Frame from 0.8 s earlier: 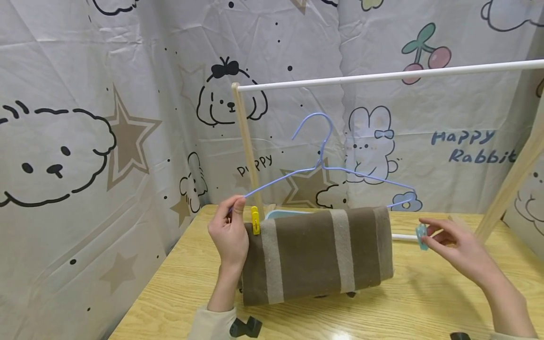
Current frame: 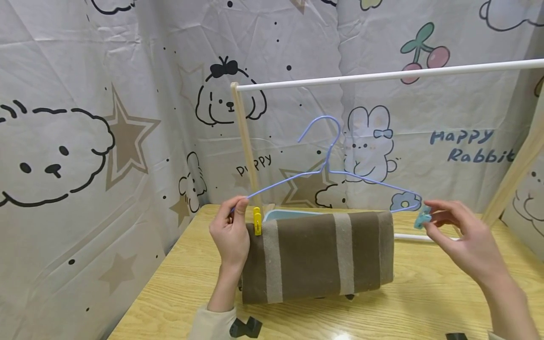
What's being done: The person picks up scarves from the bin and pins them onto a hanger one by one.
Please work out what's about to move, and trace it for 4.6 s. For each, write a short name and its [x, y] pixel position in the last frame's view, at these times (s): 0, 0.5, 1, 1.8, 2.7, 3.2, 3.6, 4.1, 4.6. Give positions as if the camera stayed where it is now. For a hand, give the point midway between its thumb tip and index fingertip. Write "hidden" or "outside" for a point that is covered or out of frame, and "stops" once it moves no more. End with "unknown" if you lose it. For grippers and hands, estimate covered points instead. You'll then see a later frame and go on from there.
blue wire hanger: [326, 171] [331, 175] [333, 175] [335, 176] [336, 179] [336, 180] [333, 176] [337, 179] [342, 178]
brown striped scarf: [318, 257] [321, 259] [322, 259] [324, 259] [324, 261] [321, 262] [325, 261] [329, 265] [339, 271]
teal clothespin: [422, 218] [401, 218] [396, 214] [399, 215] [400, 223] [395, 223] [398, 219] [407, 225] [417, 230]
left hand: [249, 199] [253, 201] [254, 201] [254, 201] [251, 200] [251, 200] [250, 199] [251, 200] [260, 201]
right hand: [419, 215] [404, 213] [398, 213] [401, 213] [403, 220] [392, 219] [413, 211] [423, 203] [431, 204]

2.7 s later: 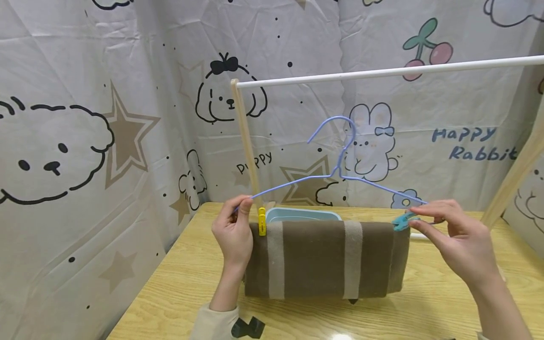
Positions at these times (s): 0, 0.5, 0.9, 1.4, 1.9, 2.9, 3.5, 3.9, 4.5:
blue wire hanger: [337, 177] [338, 178] [334, 174] [338, 177] [344, 176] [388, 160] [399, 157] [404, 156] [416, 147]
brown striped scarf: [326, 260] [322, 261] [326, 260] [331, 264] [341, 269] [364, 259] [372, 257] [377, 257] [385, 253]
yellow clothespin: [262, 222] [261, 222] [261, 221] [263, 222] [269, 223] [296, 206] [305, 201] [310, 198] [317, 189]
teal clothespin: [403, 222] [397, 222] [401, 218] [410, 224] [420, 228] [459, 225] [471, 223] [476, 223] [486, 221]
right hand: [406, 218] [394, 217] [415, 210] [425, 202] [434, 203] [479, 197] [492, 196] [498, 196] [510, 193]

